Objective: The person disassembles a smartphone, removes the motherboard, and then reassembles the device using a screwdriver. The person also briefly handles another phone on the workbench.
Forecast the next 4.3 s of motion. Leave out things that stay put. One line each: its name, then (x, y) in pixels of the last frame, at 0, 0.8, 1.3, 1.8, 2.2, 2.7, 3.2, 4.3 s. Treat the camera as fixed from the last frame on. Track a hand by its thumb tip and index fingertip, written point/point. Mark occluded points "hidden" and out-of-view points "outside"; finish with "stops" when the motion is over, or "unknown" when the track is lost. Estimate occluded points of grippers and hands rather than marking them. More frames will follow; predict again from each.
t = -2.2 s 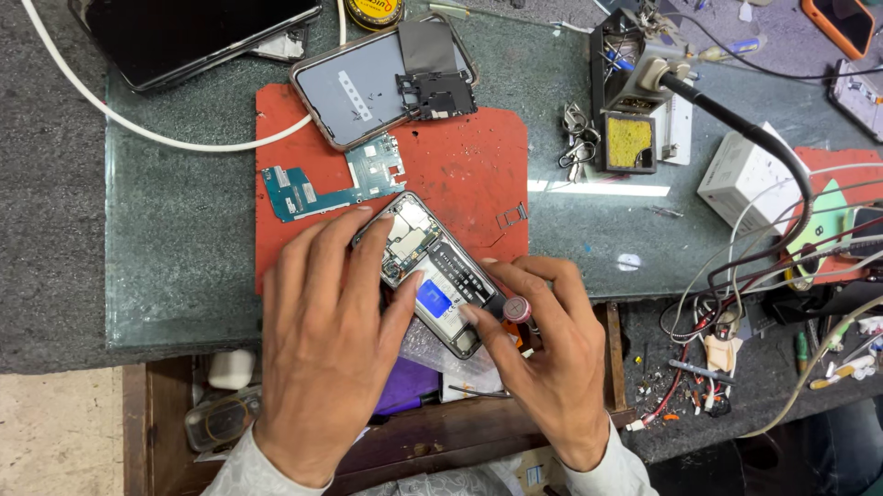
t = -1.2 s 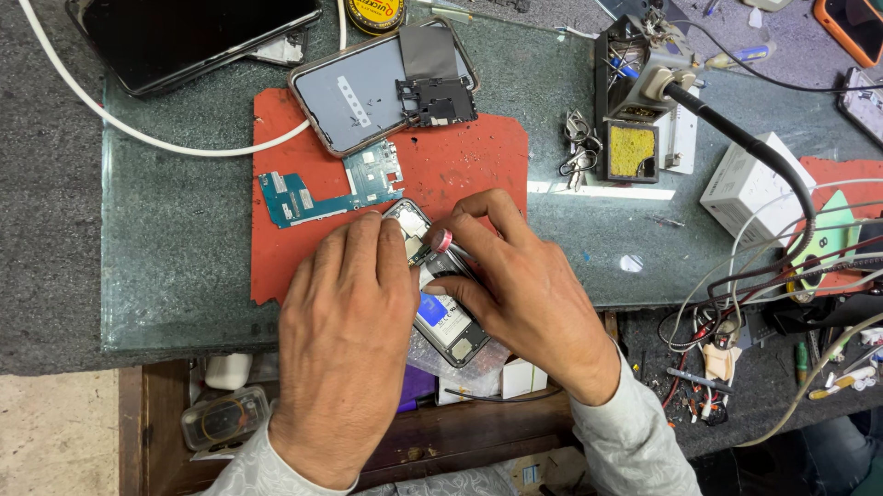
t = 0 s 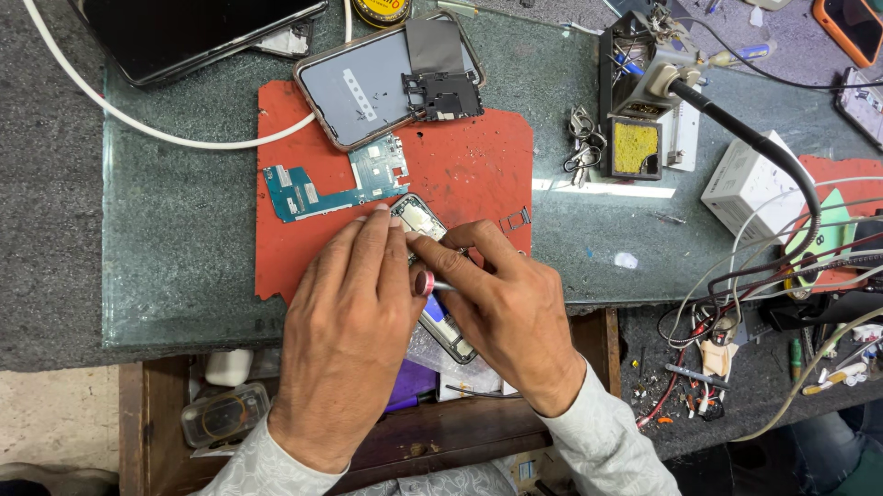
pink-capped precision screwdriver: (436, 284) (430, 295) (426, 304) (427, 302) (430, 302) (431, 322) (434, 328) (436, 319)
left hand: (424, 282)/(391, 223) (370, 222)/(363, 215) (375, 221)/(354, 220) (379, 210)/(367, 208) stops
right hand: (442, 284)/(411, 233) (426, 283)/(405, 242) (440, 270)/(401, 240) (432, 277)/(397, 234) (438, 271)/(398, 239) (441, 266)/(413, 243) (451, 276)/(416, 247) (442, 275)/(400, 241)

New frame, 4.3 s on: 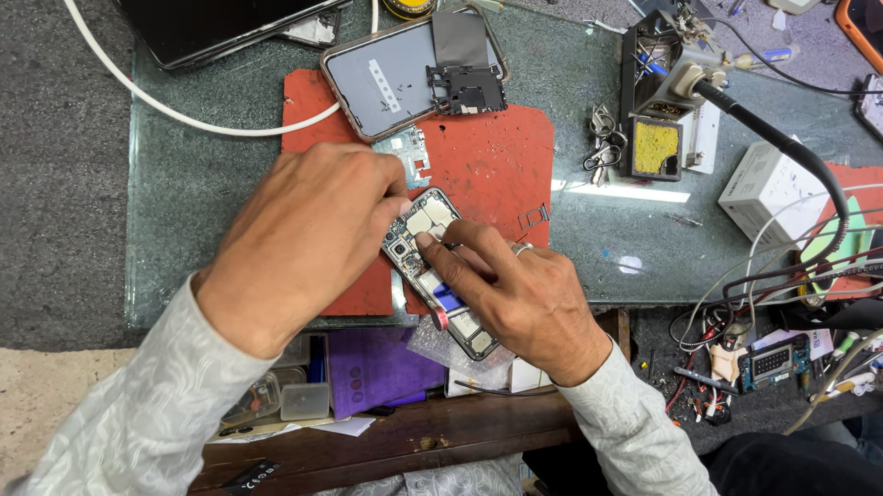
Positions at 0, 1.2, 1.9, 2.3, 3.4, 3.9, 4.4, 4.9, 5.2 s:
opened smartphone with exposed battery: (444, 273) (447, 274) (448, 269) (450, 267) (451, 267) (451, 268) (450, 269) (462, 282) (466, 279)
pink-capped precision screwdriver: (453, 314) (486, 334) (492, 344) (492, 344) (492, 346) (494, 346) (495, 352) (689, 386) (589, 392)
left hand: (405, 199)/(390, 199) (457, 308)/(445, 242) (460, 302)/(447, 248) (460, 301)/(449, 247) (455, 298)/(453, 246) (453, 301)/(455, 244) (465, 294)/(451, 242) (459, 313)/(460, 251) (504, 355)/(510, 292)
right hand: (459, 271)/(419, 235) (490, 301)/(468, 248) (489, 298)/(473, 257) (486, 303)/(472, 256) (480, 305)/(474, 259) (484, 304)/(473, 258) (490, 308)/(478, 265) (662, 316)/(654, 276) (561, 342)/(571, 305)

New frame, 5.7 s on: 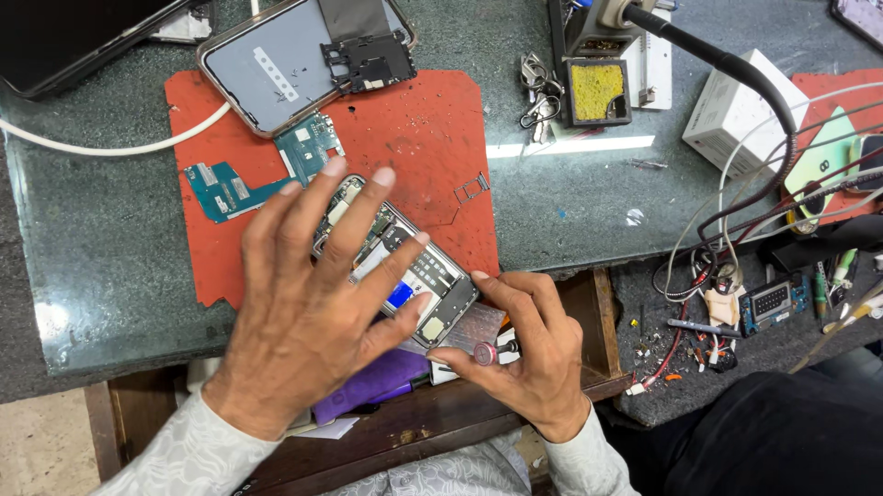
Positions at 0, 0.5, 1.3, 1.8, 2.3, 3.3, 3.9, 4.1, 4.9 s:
opened smartphone with exposed battery: (395, 262) (393, 262) (395, 261) (381, 263) (380, 264) (371, 268) (372, 262) (376, 262) (378, 253)
pink-capped precision screwdriver: (497, 351) (516, 357) (493, 236) (463, 216) (420, 180) (437, 159) (430, 319) (405, 322) (372, 319)
left hand: (431, 306)/(410, 248) (409, 282)/(384, 208) (418, 338)/(316, 205) (417, 338)/(307, 203) (415, 339)/(303, 203) (390, 338)/(292, 224) (387, 357)/(349, 271) (381, 353)/(349, 274) (368, 337)/(347, 270)
right hand: (433, 353)/(481, 273) (469, 325)/(485, 276) (483, 277)/(489, 265) (441, 259)/(464, 247) (411, 228)/(424, 208) (393, 193)/(427, 183) (408, 278)/(399, 252) (398, 309)/(369, 247) (389, 305)/(353, 238)

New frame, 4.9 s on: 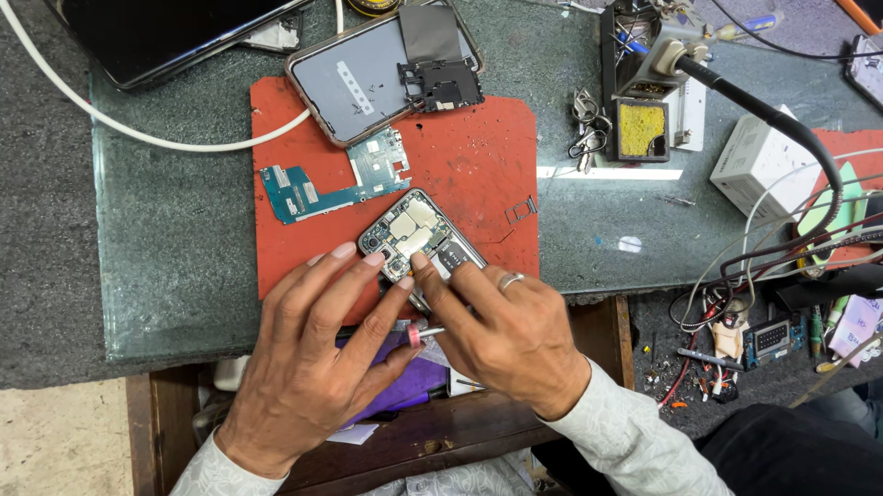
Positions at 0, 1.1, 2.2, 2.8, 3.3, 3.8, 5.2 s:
opened smartphone with exposed battery: (436, 270) (458, 280) (435, 282) (453, 279) (464, 328) (456, 342) (492, 274)
pink-capped precision screwdriver: (428, 332) (569, 323) (536, 373) (502, 386) (514, 462) (515, 451) (564, 348)
left hand: (418, 349)/(409, 284) (466, 339)/(449, 249) (513, 459)/(504, 376) (392, 412)/(391, 350) (450, 372)/(459, 273) (448, 399)/(458, 289) (536, 322)/(470, 215)
right hand: (439, 319)/(418, 254) (554, 281)/(544, 247) (462, 367)/(500, 301) (492, 352)/(489, 305) (495, 370)/(501, 359) (435, 460)/(480, 320) (502, 348)/(506, 261)

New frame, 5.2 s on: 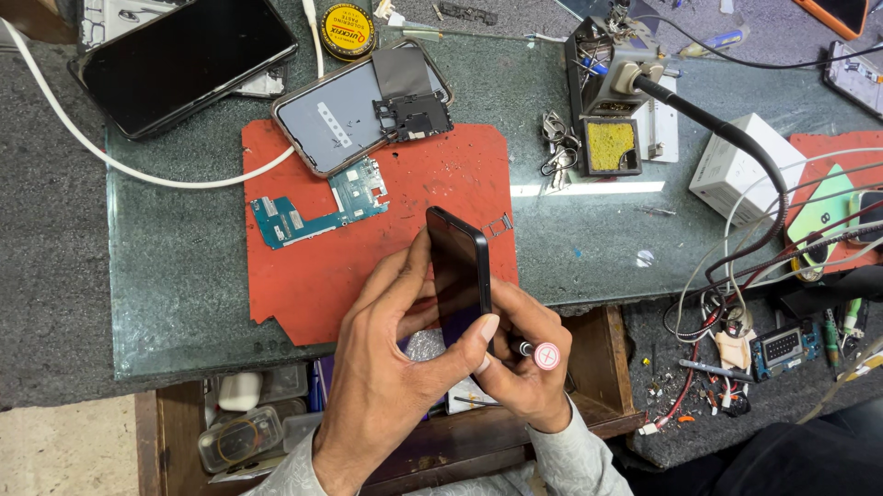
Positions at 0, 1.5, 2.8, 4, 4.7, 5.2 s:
opened smartphone with exposed battery: (461, 282) (461, 282) (450, 281) (398, 280) stops
pink-capped precision screwdriver: (537, 353) (535, 351) (517, 368) (575, 348) outside outside
black smartphone: (186, 61) (186, 61) (186, 61) (186, 61) (195, 40) outside
left hand: (491, 323)/(432, 226) (491, 322)/(431, 230) (474, 328)/(426, 236) (319, 310)/(306, 278) (229, 108)/outside (143, 8)/outside
right hand: (476, 355)/(478, 270) (474, 357)/(478, 273) (470, 350)/(480, 279) (551, 293)/(513, 270) outside outside

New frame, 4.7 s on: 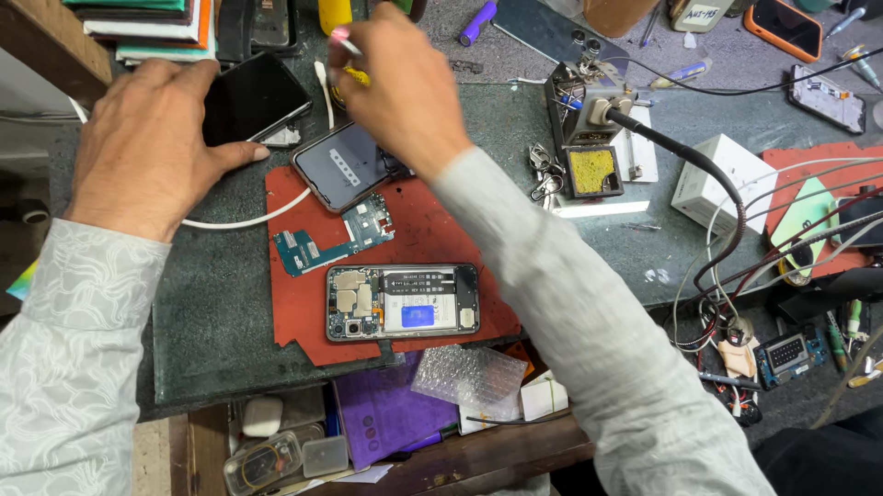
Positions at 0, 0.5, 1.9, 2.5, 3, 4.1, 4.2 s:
pink-capped precision screwdriver: (346, 43) (316, 59) (324, 116) (401, 123) (529, 244) (587, 279) (584, 281)
black smartphone: (232, 110) (173, 71) (151, 75) (221, 52) (334, 58) (320, 70) (318, 70)
white charging cable: (210, 225) (212, 222) (247, 221) (235, 220) stops
left hand: (257, 163)/(206, 62) (199, 90)/(120, 13) (133, 97)/(97, 52) (233, 71)/(152, 2) (344, 113)/(331, 31) (329, 108)/(307, 42) (329, 108)/(303, 43)
right hand: (334, 71)/(342, 51) (297, 75)/(308, 45) (288, 125)/(275, 105) (360, 126)/(356, 106) (478, 219)/(475, 203) (571, 248)/(553, 218) (568, 247)/(550, 217)

